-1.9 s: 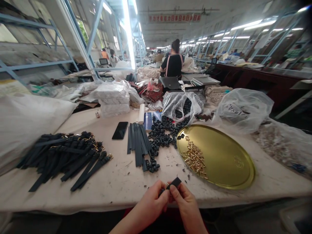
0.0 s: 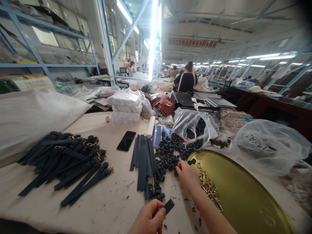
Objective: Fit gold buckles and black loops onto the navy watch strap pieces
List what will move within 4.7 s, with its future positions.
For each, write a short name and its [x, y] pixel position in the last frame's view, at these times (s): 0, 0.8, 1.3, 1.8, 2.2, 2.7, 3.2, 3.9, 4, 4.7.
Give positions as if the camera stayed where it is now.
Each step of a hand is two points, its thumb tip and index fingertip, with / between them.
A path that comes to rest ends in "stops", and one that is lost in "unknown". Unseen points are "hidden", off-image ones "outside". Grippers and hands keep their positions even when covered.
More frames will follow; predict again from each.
navy watch strap piece: [167, 208] [160, 203] [164, 223] [165, 225] [165, 233] outside outside outside outside outside
gold buckle: hidden hidden hidden [167, 224] [173, 229] outside outside outside outside outside
black keeper loop: [176, 169] [174, 188] [172, 218] [177, 224] outside outside hidden hidden hidden hidden
left hand: [165, 209]/[165, 216] [159, 208]/[158, 215] [165, 227]/outside [164, 230]/[168, 217] outside/[166, 218] outside outside outside outside outside
right hand: [178, 166]/[177, 169] [174, 189]/[173, 193] [173, 219]/[173, 215] [173, 226]/[169, 223] outside outside outside outside outside outside

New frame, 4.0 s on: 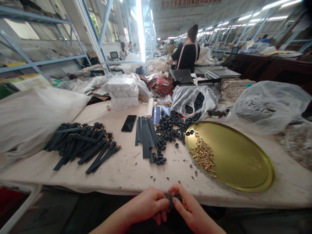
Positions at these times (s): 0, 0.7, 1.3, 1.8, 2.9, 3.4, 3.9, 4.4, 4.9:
navy watch strap piece: [170, 201] [171, 198] [168, 188] [166, 180] [173, 184] [166, 184] [98, 160] [102, 160] [102, 160]
gold buckle: [184, 202] [185, 197] hidden hidden hidden hidden [118, 148] stops
black keeper loop: hidden hidden hidden hidden [175, 184] [169, 184] hidden hidden hidden
navy watch strap piece: hidden hidden hidden hidden hidden hidden hidden [143, 147] [162, 163]
bunch of black loops: [159, 160] [159, 160] [159, 160] [159, 160] [159, 160] [159, 160] [157, 154] [168, 145] [170, 149]
left hand: [168, 204]/[168, 214] [168, 196]/[168, 208] [166, 192]/[165, 198] [167, 186]/[167, 189] [171, 188]/[167, 198] [164, 186]/[159, 193] [116, 150]/[115, 145] [145, 146]/[140, 137] [155, 172]/[159, 174]
right hand: [174, 199]/[170, 195] [174, 193]/[169, 188] [171, 183]/[167, 178] [170, 176]/[166, 170] [179, 179]/[174, 172] [172, 175]/[167, 170] [153, 159]/[151, 155] [164, 148]/[164, 144] [174, 153]/[173, 154]

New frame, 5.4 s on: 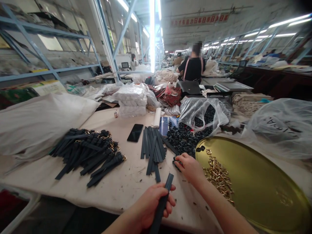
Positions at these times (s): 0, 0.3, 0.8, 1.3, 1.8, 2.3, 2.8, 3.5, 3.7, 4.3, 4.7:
navy watch strap piece: [162, 203] [159, 202] [162, 214] [176, 200] [187, 200] [184, 188] [182, 196] [175, 188] [179, 192] [173, 188] [178, 194]
black keeper loop: hidden hidden [185, 179] [182, 193] [182, 201] hidden hidden hidden hidden hidden hidden
gold buckle: hidden hidden hidden hidden hidden hidden hidden [186, 194] [187, 195] [181, 199] [188, 194]
left hand: [169, 192]/[174, 189] [165, 191]/[171, 187] [169, 195]/[176, 195] [175, 205]/[179, 213] [180, 203]/[181, 192] [181, 193]/[181, 199] [182, 203]/[181, 207] [182, 194]/[176, 197] [185, 200]/[182, 202] [179, 197]/[177, 200] [178, 201]/[179, 209]
right hand: [178, 161]/[177, 163] [175, 163]/[174, 166] [184, 177]/[182, 174] [184, 195]/[181, 189] [184, 202]/[181, 197] [204, 168]/[204, 171] [207, 173]/[205, 170] [187, 195]/[186, 200] [185, 195]/[185, 200] [181, 209]/[185, 210] [191, 197]/[190, 192]

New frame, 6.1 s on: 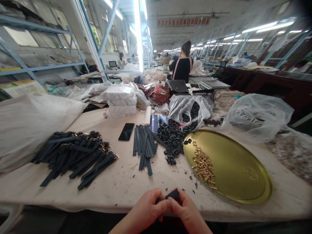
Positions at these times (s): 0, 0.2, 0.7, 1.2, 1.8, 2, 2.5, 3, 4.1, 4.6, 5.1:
navy watch strap piece: [170, 196] [166, 188] [163, 176] [167, 185] [172, 190] [173, 192] [167, 190] [164, 197] [172, 220] [172, 210] [160, 188]
black keeper loop: hidden hidden hidden hidden hidden hidden hidden hidden [173, 219] [172, 208] [167, 187]
gold buckle: [163, 197] [160, 188] hidden hidden hidden hidden [166, 193] [167, 193] hidden hidden [176, 186]
black keeper loop: hidden hidden [175, 160] [173, 179] [175, 184] [175, 187] [172, 187] [170, 197] hidden hidden hidden
left hand: [171, 202]/[164, 207] [168, 196]/[165, 191] [164, 179]/[164, 185] [168, 184]/[168, 193] [172, 189]/[172, 198] [172, 192]/[172, 202] [168, 194]/[171, 184] [167, 196]/[164, 188] [170, 215]/[173, 206] [171, 213]/[169, 222] [159, 176]/[156, 180]
right hand: [166, 198]/[170, 202] [169, 190]/[169, 196] [176, 163]/[175, 165] [175, 176]/[169, 175] [177, 187]/[170, 180] [177, 190]/[169, 186] [172, 187]/[171, 191] [171, 195]/[167, 195] [175, 212]/[175, 215] [175, 206]/[174, 209] [169, 185]/[168, 186]

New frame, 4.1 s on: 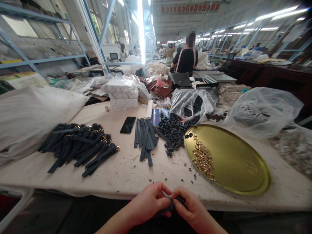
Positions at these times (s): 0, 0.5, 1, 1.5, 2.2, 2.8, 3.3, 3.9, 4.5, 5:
navy watch strap piece: [170, 204] [170, 195] [160, 177] [157, 172] stops
black keeper loop: [171, 205] [170, 195] [166, 177] [168, 172] stops
navy watch strap piece: hidden hidden [147, 154] [164, 162] [154, 185] [167, 175] [165, 177] [170, 184] [166, 169] [166, 171]
black keeper loop: hidden hidden hidden hidden [176, 151] [177, 165] [172, 172] [168, 184] hidden hidden
left hand: [168, 201]/[171, 194] [169, 199]/[167, 208] [159, 167]/[156, 171] [151, 174]/[155, 173] [161, 178]/[166, 172] [165, 177]/[166, 180] [163, 180]/[162, 186] [168, 188]/[170, 198] [167, 172]/[169, 175] [168, 174]/[166, 180]
right hand: [173, 199]/[173, 202] [173, 193]/[173, 196] [168, 175]/[168, 177] [181, 163]/[180, 159] [177, 151]/[177, 154] [178, 163]/[178, 164] [175, 174]/[173, 170] [168, 187]/[169, 185] [188, 157]/[189, 160] [195, 152]/[197, 156]

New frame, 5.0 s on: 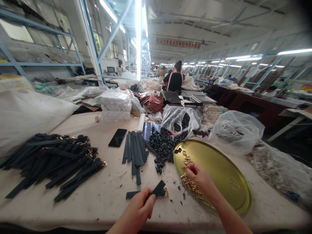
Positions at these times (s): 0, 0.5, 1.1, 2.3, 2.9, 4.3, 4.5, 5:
navy watch strap piece: [156, 191] [152, 196] [154, 206] [154, 208] [157, 209] [157, 212] [156, 212] [157, 207]
gold buckle: [186, 169] [160, 201] [162, 198] [157, 203] [155, 210] [153, 216] [152, 216] [151, 204]
left hand: [157, 194]/[156, 202] [158, 194]/[158, 201] [155, 209]/[157, 215] [155, 214]/[154, 218] [154, 217]/[153, 223] [156, 213]/[150, 224] [155, 214]/[150, 223] [155, 213]/[149, 213]
right hand: [185, 170]/[187, 174] [159, 203]/[160, 190] [164, 197]/[163, 194] [160, 207]/[160, 201] [159, 210]/[159, 211] [155, 219]/[155, 215] [154, 218]/[154, 216] [155, 211]/[157, 215]

